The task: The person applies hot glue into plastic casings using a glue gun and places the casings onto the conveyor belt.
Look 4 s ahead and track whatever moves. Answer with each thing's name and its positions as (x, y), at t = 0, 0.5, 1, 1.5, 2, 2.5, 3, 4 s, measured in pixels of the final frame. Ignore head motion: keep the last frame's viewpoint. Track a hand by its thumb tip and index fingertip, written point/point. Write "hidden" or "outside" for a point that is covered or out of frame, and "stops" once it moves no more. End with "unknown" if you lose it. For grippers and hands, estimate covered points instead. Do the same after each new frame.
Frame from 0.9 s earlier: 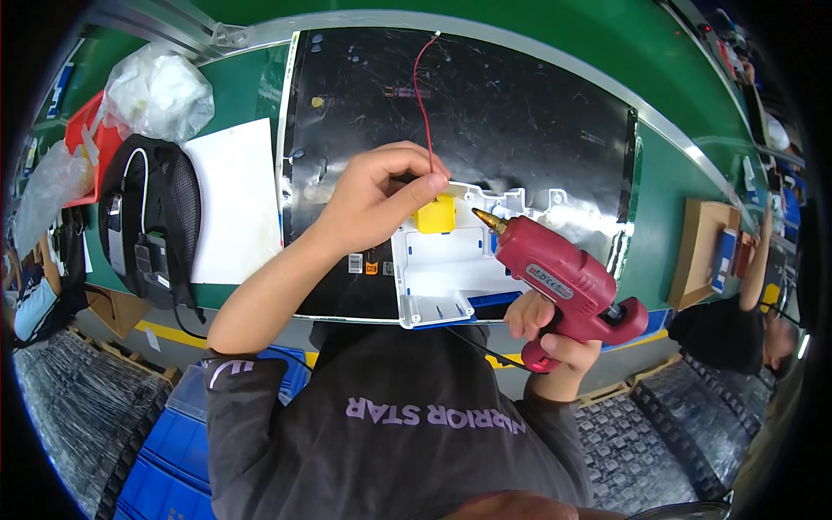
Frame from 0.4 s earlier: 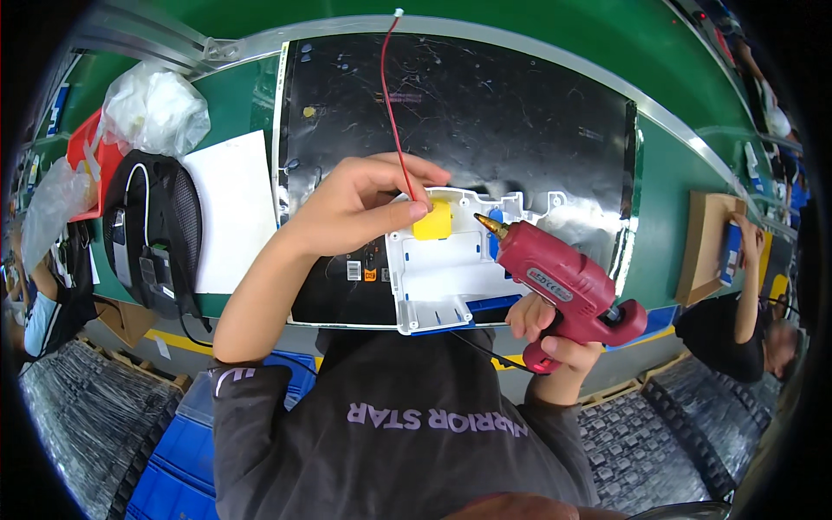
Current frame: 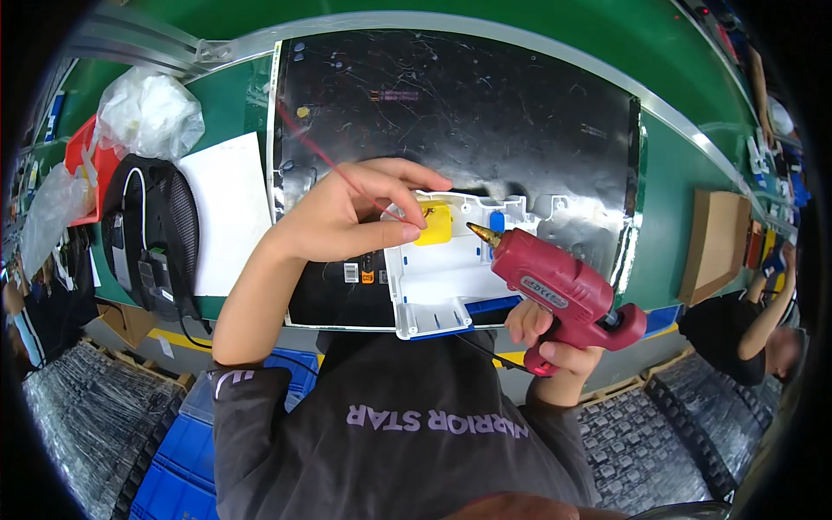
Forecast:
red hot glue gun: (559, 283) (554, 285) (552, 287) (550, 288) (553, 286) (563, 282) (573, 284) (599, 270)
white and blue plastic casing with yellow wired part: (458, 263) (458, 255) (458, 254) (459, 258) (467, 268) (474, 287) (484, 305) (490, 295)
left hand: (416, 232)/(412, 231) (417, 231)/(415, 229) (418, 216)/(426, 208) (420, 208)/(436, 192) (424, 192)/(441, 178) (424, 178)/(436, 175) (429, 177)/(437, 172) (416, 144)/(426, 141)
right hand: (547, 354)/(545, 323) (545, 355)/(542, 327) (545, 355)/(541, 326) (543, 360)/(543, 326) (545, 356)/(543, 326) (550, 356)/(548, 325) (555, 356)/(554, 326) (583, 345)/(575, 307)

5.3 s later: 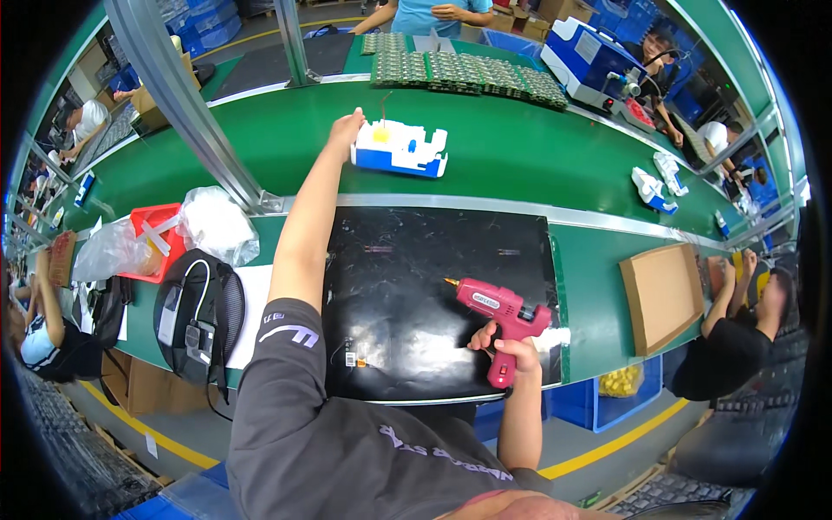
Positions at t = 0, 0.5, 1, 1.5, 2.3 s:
red hot glue gun: (502, 308) (499, 309) (499, 309) (507, 298) (490, 276)
white and blue plastic casing with yellow wired part: (398, 148) (387, 150) (374, 144) (362, 142) (362, 142)
left hand: (359, 109)/(366, 118) (352, 146)/(344, 139) (332, 136)/(329, 138) (371, 268)/(369, 236) (390, 325)/(394, 317)
right hand: (501, 345)/(493, 332) (500, 349)/(493, 334) (499, 348)/(492, 333) (504, 340)/(497, 323) (479, 309)/(473, 295)

